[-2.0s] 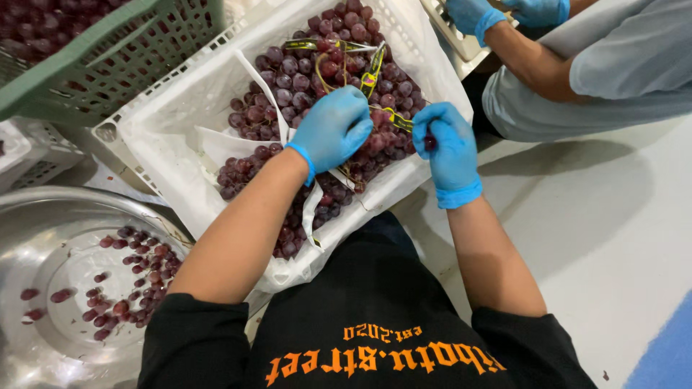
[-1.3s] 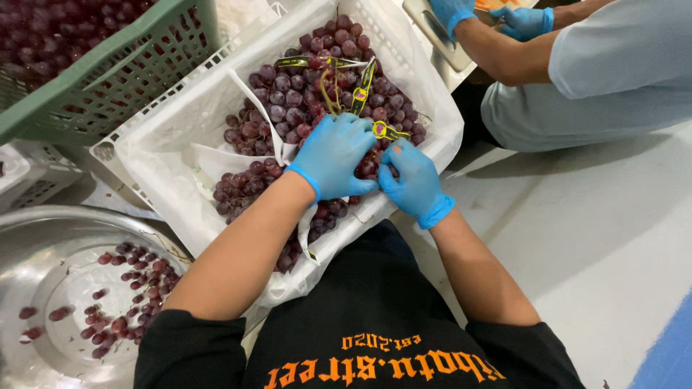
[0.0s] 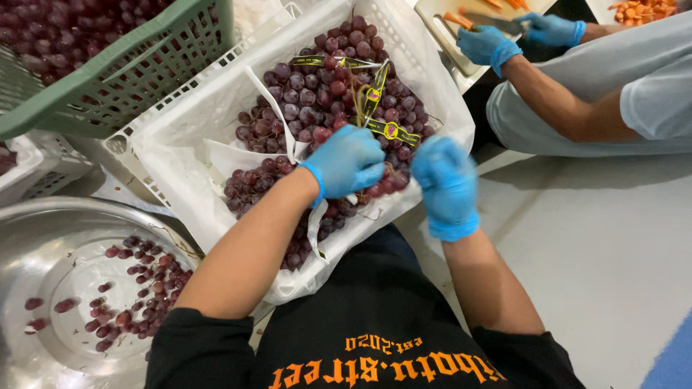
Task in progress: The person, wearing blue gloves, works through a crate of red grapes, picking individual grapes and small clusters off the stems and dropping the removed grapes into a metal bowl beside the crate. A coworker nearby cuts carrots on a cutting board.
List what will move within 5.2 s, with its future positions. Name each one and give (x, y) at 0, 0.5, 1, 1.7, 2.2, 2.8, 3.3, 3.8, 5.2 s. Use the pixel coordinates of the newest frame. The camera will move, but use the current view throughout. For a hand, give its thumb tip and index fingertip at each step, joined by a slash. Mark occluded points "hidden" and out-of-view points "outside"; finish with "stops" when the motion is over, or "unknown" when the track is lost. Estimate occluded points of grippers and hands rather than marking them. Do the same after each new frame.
red grape bunch on stem: (387, 175) (383, 151) (380, 161) (383, 167) (382, 174) (385, 166) (387, 161) (371, 141) (385, 167)
handful of red grapes: hidden (428, 155) (404, 154) hidden hidden hidden (364, 50) hidden hidden
left hand: (382, 169)/(368, 168) (377, 150)/(359, 147) (372, 160)/(352, 154) (380, 166)/(378, 160) (380, 163)/(372, 158) (396, 161)/(396, 158) (391, 141)/(378, 128) (370, 114)/(355, 119) (383, 170)/(383, 163)
right hand: (434, 155)/(437, 165) (449, 133)/(420, 139) (397, 164)/(395, 136) (388, 161)/(386, 150) (392, 164)/(391, 157) (421, 166)/(416, 164) (374, 5)/(356, 10) (403, 7)/outside (396, 168)/(397, 161)

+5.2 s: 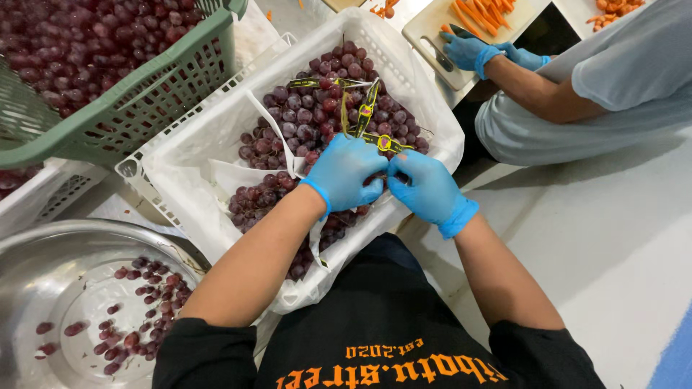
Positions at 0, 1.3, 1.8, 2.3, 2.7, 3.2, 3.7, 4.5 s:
red grape bunch on stem: (383, 178) (375, 178) (379, 184) (378, 195) (379, 192) (375, 193) (375, 195) (367, 163)
left hand: (380, 181)/(380, 175) (374, 148)/(373, 160) (379, 163)/(370, 167) (395, 172)/(389, 184) (389, 176)/(375, 175) (389, 172)/(380, 184) (387, 149)/(385, 165) (368, 146)/(383, 109)
right hand: (393, 179)/(394, 172) (384, 162)/(385, 138) (387, 164)/(389, 165) (402, 173)/(403, 174) (398, 167)/(399, 165) (395, 170)/(396, 168) (417, 172)/(415, 171) (374, 146)/(382, 122)

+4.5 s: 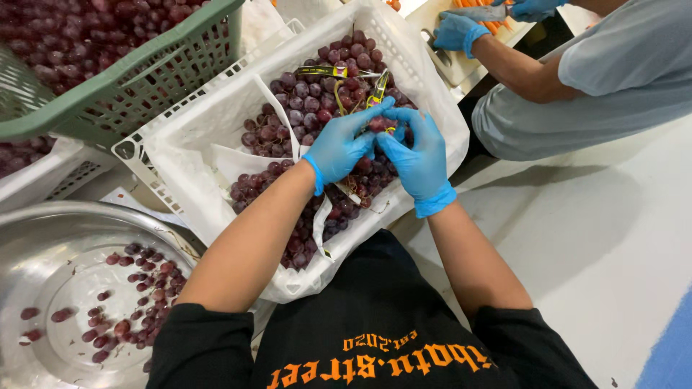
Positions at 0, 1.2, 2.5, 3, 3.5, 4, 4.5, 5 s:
red grape bunch on stem: (370, 157) (357, 150) (371, 174) (362, 175) (370, 158) (352, 149) (357, 158) (360, 169)
handful of red grapes: hidden (416, 160) hidden hidden (384, 47) hidden hidden hidden
left hand: (371, 140)/(388, 103) (349, 102)/(356, 114) (375, 148)/(371, 144) (369, 146)/(366, 141) (376, 126)/(367, 123) (345, 92)/(340, 116) (361, 135)/(353, 132) (366, 153)/(362, 143)
right hand: (378, 139)/(387, 116) (415, 133)/(406, 141) (381, 151)/(382, 147) (380, 195)/(378, 190) (380, 9)/(364, 0) (371, 41)/(356, 36) (369, 142)/(371, 126) (372, 151)/(375, 140)

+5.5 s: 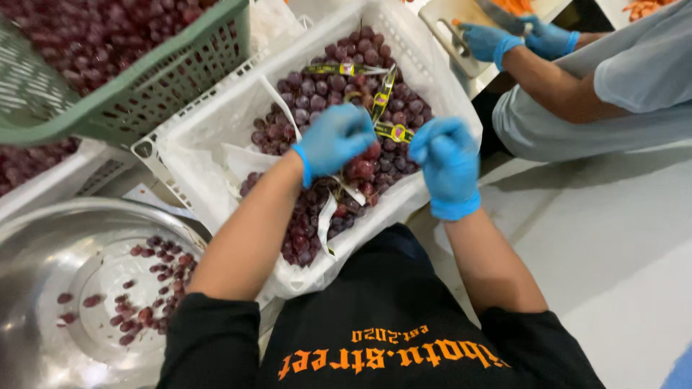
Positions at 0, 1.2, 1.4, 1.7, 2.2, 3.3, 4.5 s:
red grape bunch on stem: (362, 168) (362, 158) (360, 156) (358, 163) (363, 162) (359, 153) (369, 167)
handful of red grapes: hidden (422, 166) hidden hidden hidden (444, 127) hidden
left hand: (377, 138)/(370, 136) (367, 127)/(364, 121) (357, 127)/(357, 118) (366, 138)/(366, 126) (365, 150)/(366, 135) (364, 119)/(357, 116) (370, 155)/(367, 143)
right hand: (427, 141)/(426, 135) (423, 149)/(419, 163) (395, 143)/(392, 151) (364, 154)/(364, 131) (374, 145)/(367, 140) (452, 111)/(439, 117) (381, 150)/(386, 142)

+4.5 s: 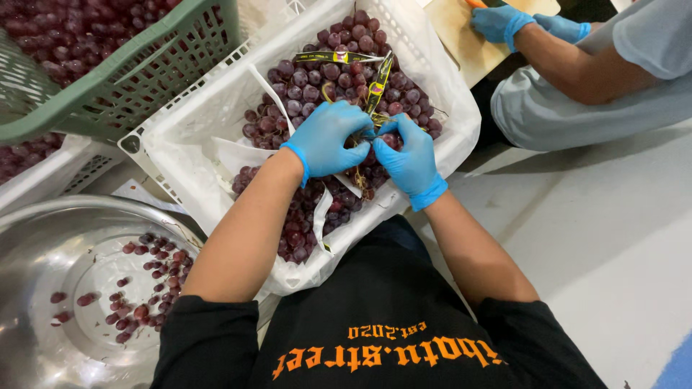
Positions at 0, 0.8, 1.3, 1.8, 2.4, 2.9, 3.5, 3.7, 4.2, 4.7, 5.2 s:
red grape bunch on stem: (365, 160) (360, 160) (364, 157) (376, 140) (352, 146) (399, 151) (385, 142) (381, 138) (369, 130) (381, 136) (381, 133)
handful of red grapes: hidden (488, 138) (440, 124) hidden hidden hidden hidden hidden hidden hidden hidden
left hand: (366, 147)/(363, 135) (362, 127)/(359, 124) (367, 129)/(361, 126) (374, 99)/(368, 93) (368, 107)/(363, 102) (408, 149)/(409, 98) (414, 105)/(410, 91) (404, 90)/(394, 88) (360, 74)/(366, 105) (377, 149)/(376, 123) (370, 141)/(384, 102)
right hand: (378, 142)/(383, 133) (503, 119)/(481, 134) (461, 96)/(435, 110) outside (358, 138)/(368, 121) (410, 132)/(408, 131) (348, 213)/(339, 190) (294, 192)/(252, 127) (388, 144)/(394, 119) (387, 139)/(388, 131) (392, 129)/(398, 124)

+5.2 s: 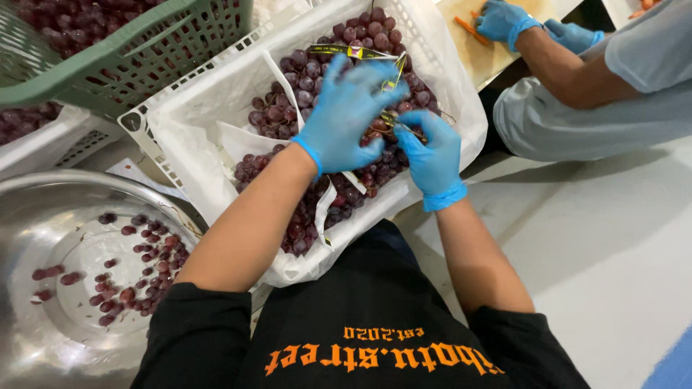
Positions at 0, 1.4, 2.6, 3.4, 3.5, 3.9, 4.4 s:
red grape bunch on stem: (386, 132) (350, 118) (345, 115) (335, 120) (342, 129) (378, 147) (378, 154)
left hand: (375, 139)/(393, 101) (348, 72)/(350, 85) (330, 62)/(338, 73) (313, 85)/(340, 34) (280, 69)/(304, 5) (383, 149)/(387, 135) (381, 150)/(388, 142)
right hand: (397, 129)/(403, 125) (460, 139)/(453, 142) (417, 140)/(408, 120) (361, 137)/(365, 132) (380, 131)/(378, 124) (394, 142)/(397, 135) (389, 147)/(389, 140)

